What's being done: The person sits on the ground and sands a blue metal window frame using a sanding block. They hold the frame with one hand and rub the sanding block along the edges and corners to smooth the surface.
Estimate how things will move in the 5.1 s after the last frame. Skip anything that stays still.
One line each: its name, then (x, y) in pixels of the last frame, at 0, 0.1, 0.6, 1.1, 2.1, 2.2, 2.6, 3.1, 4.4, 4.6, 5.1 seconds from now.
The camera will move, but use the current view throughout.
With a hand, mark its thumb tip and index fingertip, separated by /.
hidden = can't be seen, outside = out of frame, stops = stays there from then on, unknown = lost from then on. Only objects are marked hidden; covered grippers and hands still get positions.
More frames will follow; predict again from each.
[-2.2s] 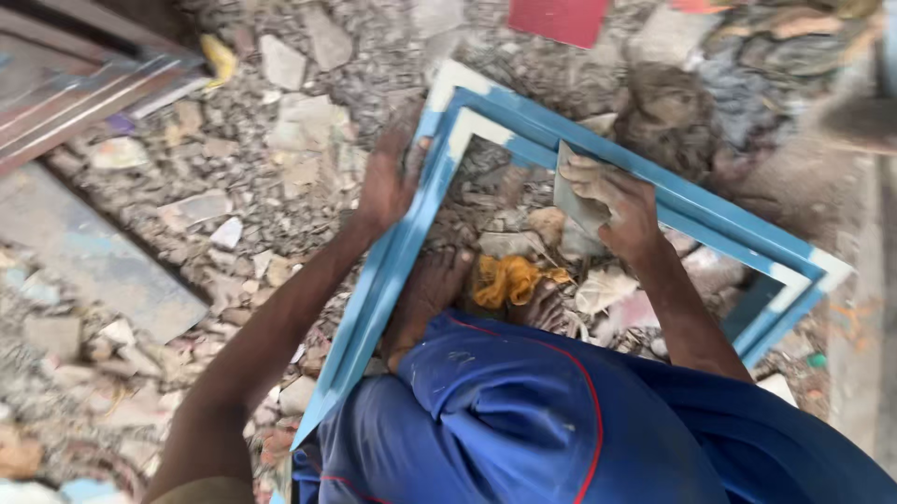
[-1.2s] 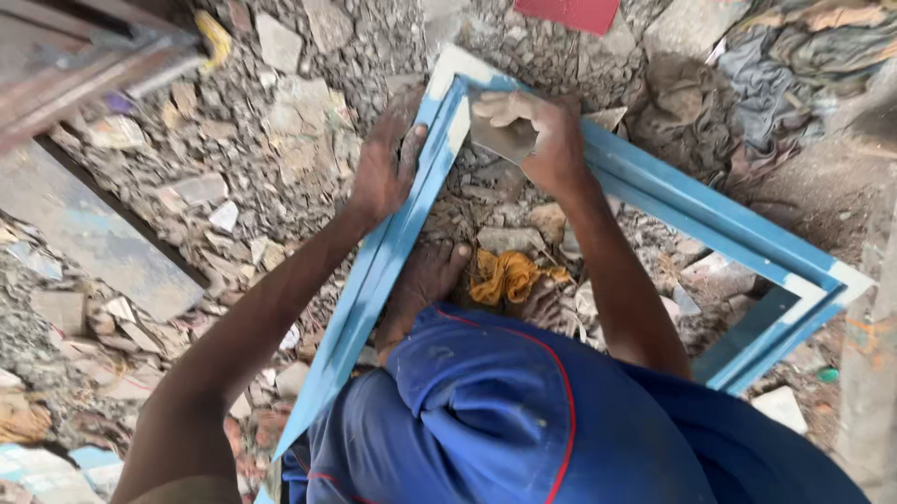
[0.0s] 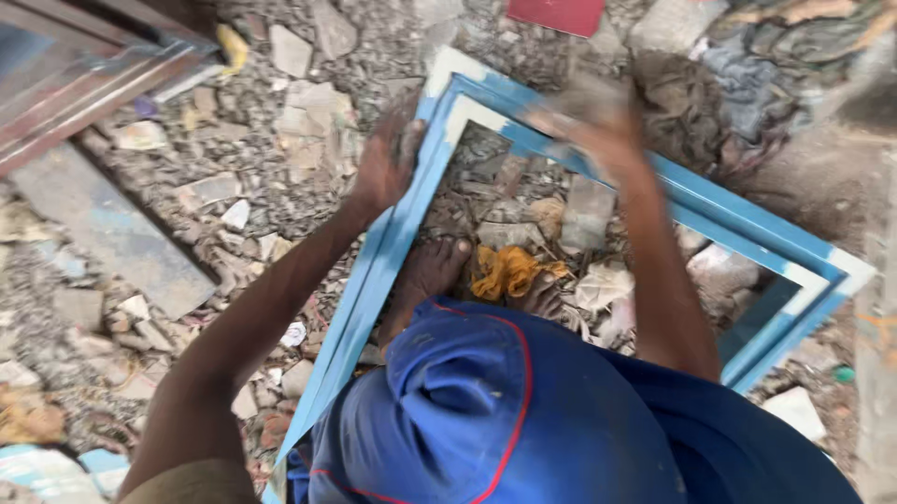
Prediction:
folded sandpaper piece: (582, 109) (669, 155) (622, 179) (586, 190) (589, 207) (581, 202) (580, 205) (580, 187) (571, 200) (624, 178) (602, 121)
blue metal window frame: (645, 182) (633, 164) (637, 152) (631, 153) (630, 152) (627, 150) stops
left hand: (413, 126)/(413, 107) (409, 120)/(407, 109) (406, 106)/(407, 74) (401, 109)/(404, 73) (402, 103)/(403, 68) (402, 103)/(401, 70) (403, 101)/(405, 69) (468, 192)/(484, 183) (545, 189)/(555, 186) (528, 168)/(526, 178) (455, 111)/(458, 80)
right hand: (547, 120)/(547, 92) (640, 166)/(647, 161) (583, 174)/(589, 162) (586, 191)/(585, 175) (584, 183)/(581, 177) (577, 186)/(582, 176) (578, 191)/(583, 182) (570, 176)/(577, 175) (561, 214)/(582, 191) (609, 177)/(604, 170) (611, 132)/(627, 120)

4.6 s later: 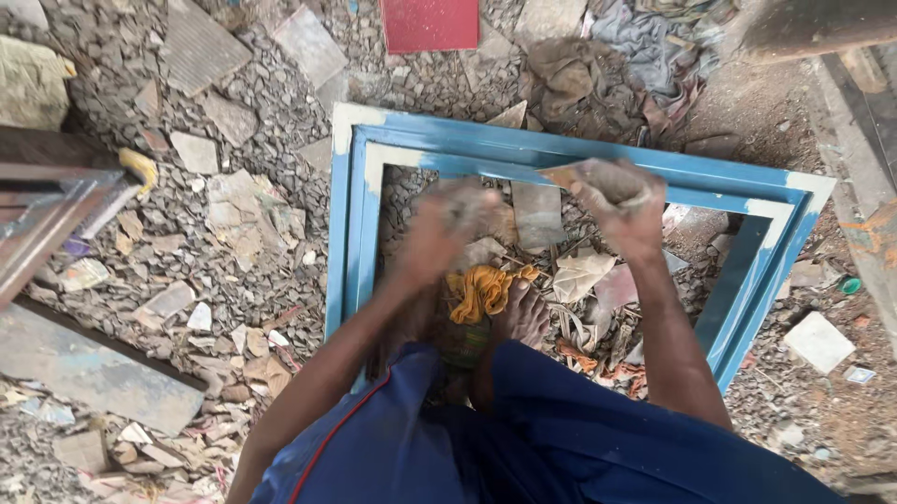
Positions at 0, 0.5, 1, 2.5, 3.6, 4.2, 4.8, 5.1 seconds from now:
folded sandpaper piece: (589, 179) (550, 126) (557, 123) (508, 156) (401, 148) (477, 114) (376, 67) (297, 212)
left hand: (490, 201)/(491, 209) (400, 166)/(394, 135) (370, 138)/(363, 131) (346, 124)/(326, 101) (337, 156)/(339, 124) (332, 151)/(335, 121) (332, 141)/(338, 114) (278, 207)/(300, 181)
right hand: (574, 183)/(566, 178) (561, 135)/(574, 118) (562, 128)/(575, 109) (476, 158)/(470, 145) (412, 147)/(410, 148) (442, 112)/(444, 92) (379, 78)/(373, 61) (328, 212)/(317, 178)

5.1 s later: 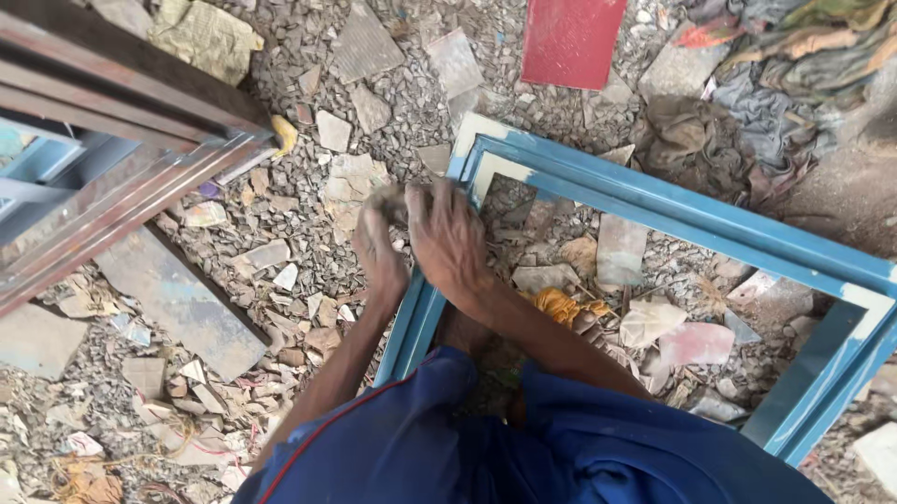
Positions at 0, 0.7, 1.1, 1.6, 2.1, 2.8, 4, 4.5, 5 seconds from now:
folded sandpaper piece: (398, 207) (420, 172) (425, 166) (430, 139) (441, 102) (430, 97) (464, 172) (448, 161) (457, 139)
left hand: (386, 199)/(404, 181) (435, 175)/(424, 182) (428, 159)/(414, 174) (438, 132)/(432, 148) (456, 94)/(439, 116) (444, 75)/(434, 78) (469, 168)/(459, 180) (451, 152)/(446, 154) (465, 141)/(452, 141)
right hand: (424, 213)/(425, 181) (447, 212)/(452, 180) (451, 196)/(484, 100) (456, 178)/(472, 111) (458, 159)/(479, 100) (453, 147)/(472, 103) (464, 184)/(476, 122) (458, 178)/(472, 121) (460, 151)/(471, 102)

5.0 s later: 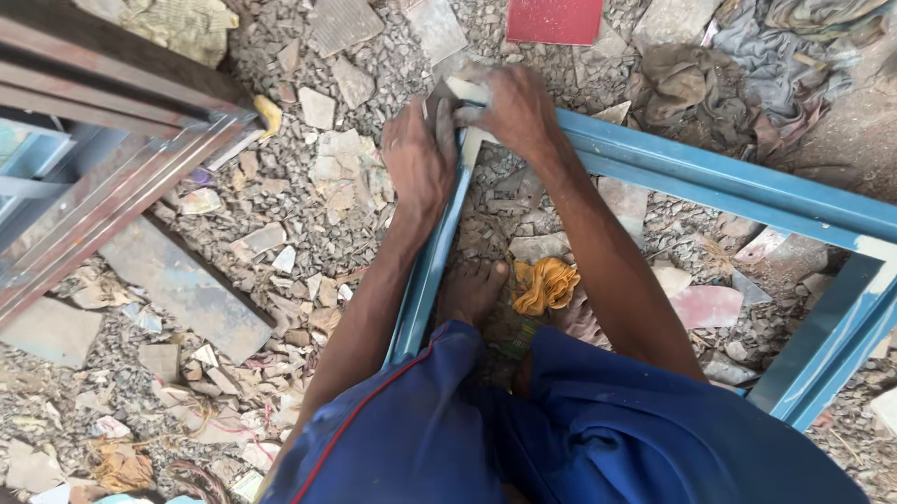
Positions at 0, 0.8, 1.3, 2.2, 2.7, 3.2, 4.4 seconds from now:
folded sandpaper piece: (440, 109) (435, 181) (476, 194) (471, 222) (476, 225) (477, 202) (450, 143)
left hand: (447, 110)/(435, 111) (449, 182)/(451, 160) (455, 175)/(471, 151) (448, 191)/(470, 179) (450, 181)/(473, 173) (454, 196)/(469, 173) (453, 156)/(455, 147)
right hand: (445, 123)/(453, 70) (546, 105)/(561, 82) (545, 108)/(555, 99) (570, 130)/(588, 116) (578, 128)/(594, 121) (573, 126)/(584, 120) (575, 116)/(588, 112)

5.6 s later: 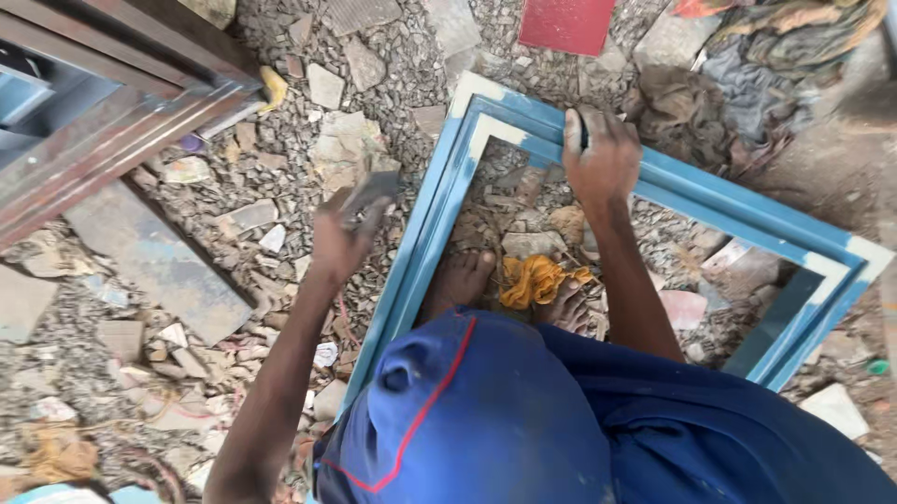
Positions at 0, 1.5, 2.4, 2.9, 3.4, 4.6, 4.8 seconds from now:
folded sandpaper piece: (371, 195) (472, 180) (693, 188) (599, 164) (542, 161) (617, 153) (543, 140)
blue metal window frame: (659, 179) (632, 177) (643, 167) (641, 173) (640, 187) (632, 176) (641, 198)
left hand: (385, 202)/(386, 191) (445, 196)/(447, 180) (589, 155)/(606, 108) (464, 193)/(453, 151) (463, 209)/(450, 172) (465, 216)/(453, 175) (468, 227)/(456, 194)
right hand: (571, 115)/(583, 109) (544, 204)/(526, 186) (649, 215)/(644, 198) (568, 173)/(554, 146) (528, 179)/(506, 145) (563, 155)/(571, 149) (529, 160)/(530, 145)

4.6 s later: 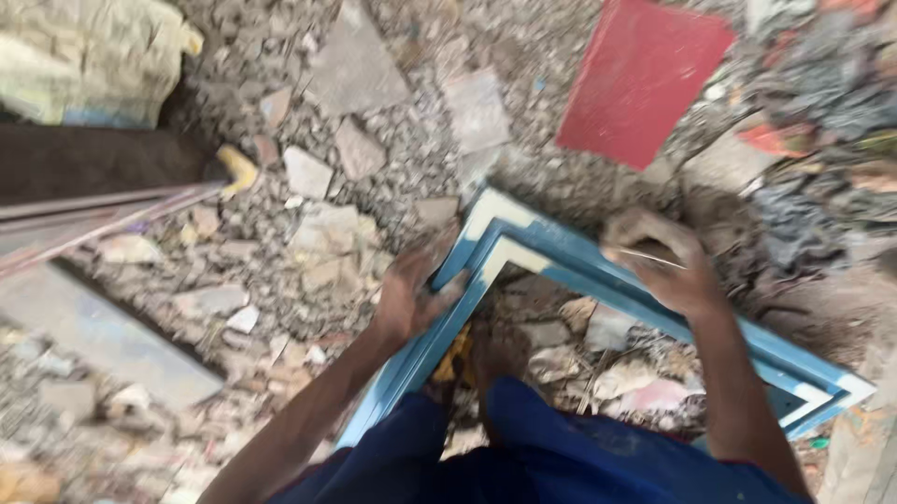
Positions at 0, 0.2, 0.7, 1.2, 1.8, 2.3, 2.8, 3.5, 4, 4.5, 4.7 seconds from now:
folded sandpaper piece: (645, 253) (563, 212) (673, 268) (573, 223) (649, 246) (521, 168) (624, 228) (555, 189) (637, 241) (596, 250) (532, 198)
right hand: (584, 240)/(593, 233) (544, 231)/(546, 215) (630, 265)/(628, 253) (575, 238)/(581, 233) (563, 227)/(564, 200) (493, 171)/(491, 144) (550, 217)/(563, 200) (534, 214)/(547, 193) (584, 226)/(599, 222) (561, 238)/(567, 231) (517, 201)/(524, 194)

